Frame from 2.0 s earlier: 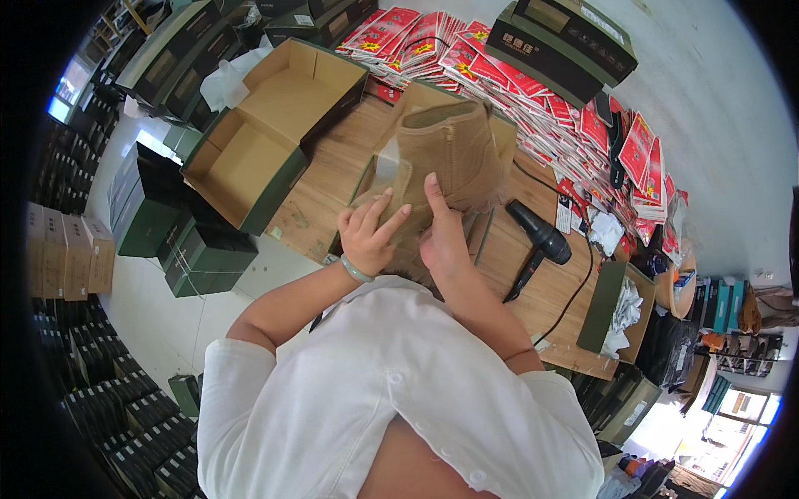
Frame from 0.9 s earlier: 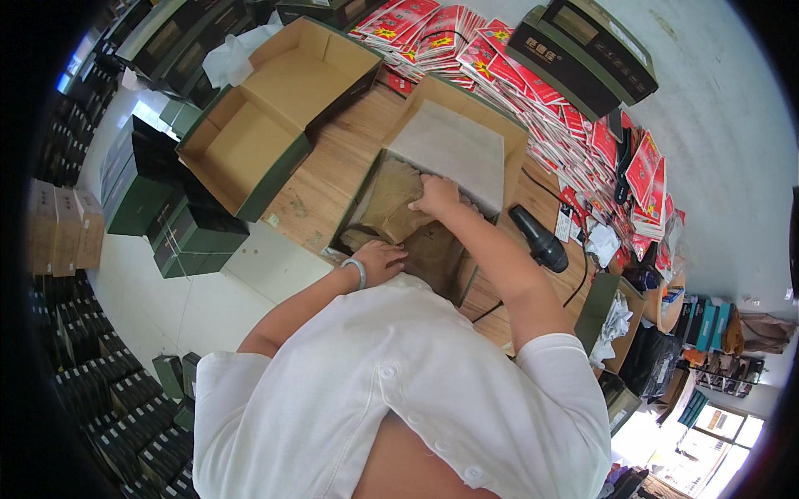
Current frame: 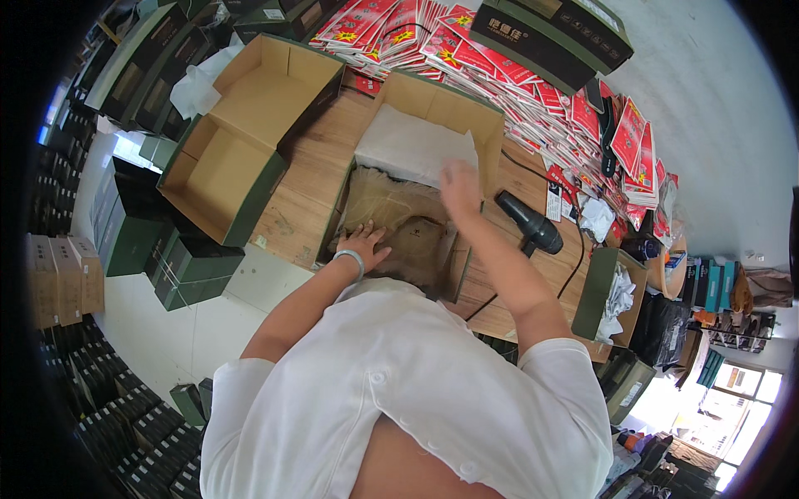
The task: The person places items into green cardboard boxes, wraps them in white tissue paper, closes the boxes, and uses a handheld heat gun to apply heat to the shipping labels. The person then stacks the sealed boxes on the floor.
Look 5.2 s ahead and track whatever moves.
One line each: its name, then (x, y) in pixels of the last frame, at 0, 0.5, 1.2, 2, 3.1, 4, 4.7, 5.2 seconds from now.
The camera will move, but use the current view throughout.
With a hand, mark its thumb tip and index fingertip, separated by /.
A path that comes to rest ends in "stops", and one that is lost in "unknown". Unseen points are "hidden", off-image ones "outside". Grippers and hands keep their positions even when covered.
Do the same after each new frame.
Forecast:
tan boot in plastic bag: (390, 215) (393, 213) (357, 256) hidden hidden hidden hidden hidden
white tissue paper sheet: (415, 146) (423, 152) (405, 227) (399, 230) (391, 227) hidden hidden hidden
green cardboard shoebox: (406, 212) (406, 212) (406, 212) (406, 212) (404, 207) (405, 225) (403, 221) (426, 212)
black hair dryer: (532, 227) (532, 227) (532, 227) (532, 227) (532, 227) (532, 227) (531, 228) (580, 212)
left hand: (390, 251)/(383, 229) (385, 243)/(381, 225) (366, 166)/(346, 154) (349, 269)/(345, 260) (315, 253)/(318, 254) (325, 231)/(322, 226) (332, 233)/(329, 231) (376, 249)/(361, 237)
right hand: (440, 171)/(446, 162) (460, 152)/(475, 134) (453, 279)/(431, 245) (418, 293)/(419, 284) (487, 180)/(478, 183) (465, 259)/(463, 260) (508, 257)/(515, 259) (555, 242)/(547, 253)

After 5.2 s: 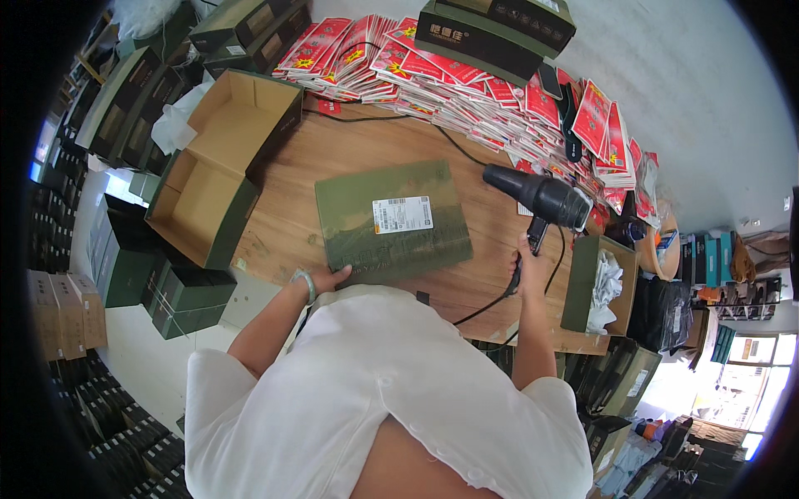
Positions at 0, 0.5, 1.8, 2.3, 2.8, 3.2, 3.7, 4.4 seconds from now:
black hair dryer: (543, 200) (466, 202) (461, 223) (465, 200) (450, 188) (410, 193) (450, 222) (461, 205)
left hand: (349, 262)/(337, 253) (328, 225)/(321, 221) (344, 232)/(321, 213) stops
right hand: (522, 234)/(517, 247) (470, 240)/(479, 253) (467, 270)/(484, 274) (467, 243)/(485, 252) (453, 234)/(471, 243) (424, 239)/(446, 247) (469, 264)/(485, 263) (481, 249)/(495, 250)

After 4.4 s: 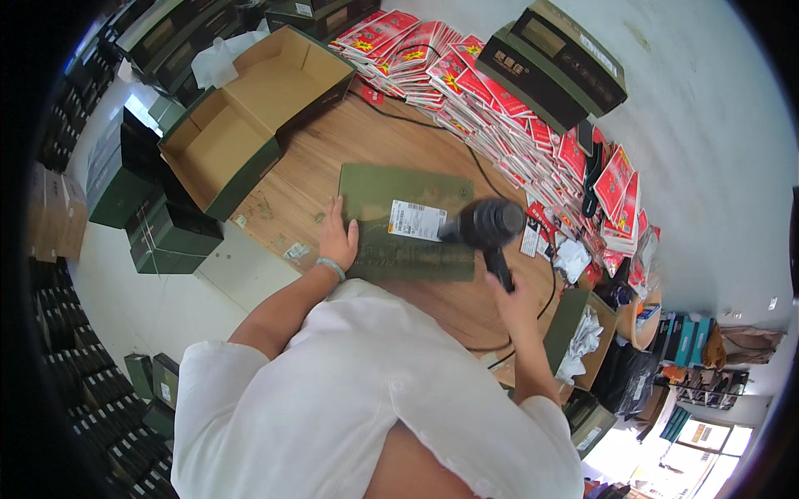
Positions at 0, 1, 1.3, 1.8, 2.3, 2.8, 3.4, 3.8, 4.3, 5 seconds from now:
black hair dryer: (487, 227) (467, 206) (444, 207) (439, 221) (479, 239) (484, 228) (467, 201) (433, 200) (443, 211) (467, 199)
right hand: (486, 273)/(497, 278) (454, 255)/(465, 261) (439, 259)/(450, 264) (433, 277)/(444, 278) (466, 292)/(474, 291) (479, 279)/(486, 284) (461, 252)/(470, 260) (432, 254)/(442, 258) (452, 269)/(462, 271) (457, 256)/(467, 259)

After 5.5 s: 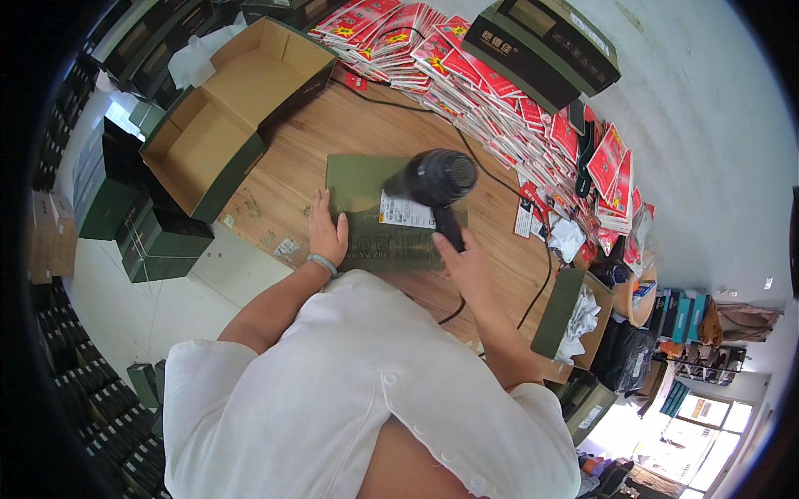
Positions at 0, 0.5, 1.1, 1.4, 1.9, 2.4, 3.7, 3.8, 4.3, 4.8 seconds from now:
black hair dryer: (436, 182) (445, 195) (467, 186) (452, 193) (418, 176) (422, 189) (526, 218) (516, 225) (503, 237) (503, 237)
right hand: (440, 244)/(449, 242) (455, 252)/(466, 256) (472, 243)/(481, 249) (461, 247)/(472, 248) (429, 241)/(442, 238) (435, 249)/(446, 251) (517, 242)/(505, 250) (515, 247)/(497, 252) (452, 213)/(459, 199) (434, 202)/(435, 183)

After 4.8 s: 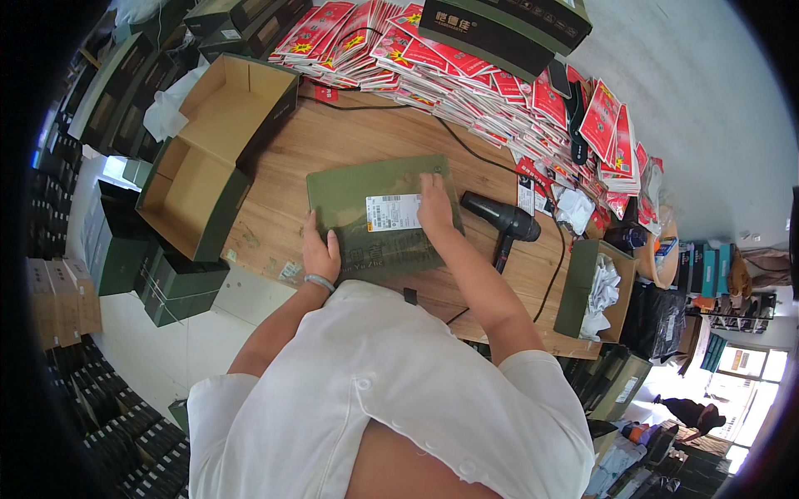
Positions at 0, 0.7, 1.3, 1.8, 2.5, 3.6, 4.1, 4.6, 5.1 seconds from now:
green cardboard shoebox: (382, 218) (384, 218) (385, 218) (386, 217) (387, 218) (385, 219) (385, 221) (359, 212) (332, 256)
white shipping label: (393, 212) (395, 212) (390, 213) (390, 212) (381, 215) (599, 314) hidden hidden hidden
right hand: (426, 198)/(422, 179) (427, 198)/(427, 195) (417, 206)/(424, 193) (411, 210)/(423, 198) (397, 229)/(397, 225) (589, 294)/(602, 313) (537, 252)/(556, 241) (429, 220)/(441, 212) (377, 324)/(383, 312)

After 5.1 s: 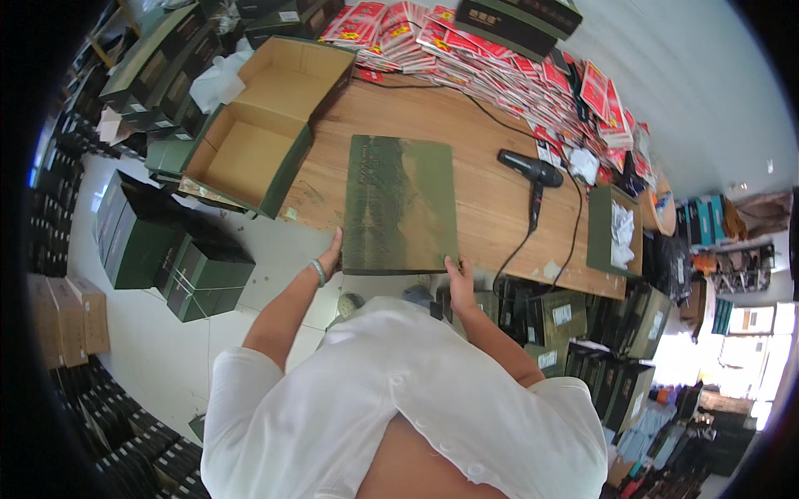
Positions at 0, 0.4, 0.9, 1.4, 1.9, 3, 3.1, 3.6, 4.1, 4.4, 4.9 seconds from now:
green cardboard shoebox: (399, 206) (402, 212) (395, 208) (396, 220) (379, 227) (258, 136) (257, 134) (241, 144) (278, 133) (341, 83) (393, 22)
left hand: (339, 228)/(351, 235) (315, 202)/(341, 221) (309, 200)/(332, 220) (323, 249)/(344, 256) (303, 233)/(323, 231) (196, 167)/(216, 142) (194, 162)/(220, 143) (182, 156)/(206, 133) (203, 147)/(229, 118) (261, 93)/(284, 83) (306, 94)/(312, 84)
right hand: (452, 257)/(451, 252) (487, 229)/(476, 219) (500, 206)/(467, 212) (466, 191)/(435, 211) (455, 205)/(425, 219) (335, 124)/(353, 127) (331, 124)/(346, 130) (299, 159)/(317, 167) (340, 192)/(355, 190) (421, 116)/(424, 122) (434, 11)/(430, 20)

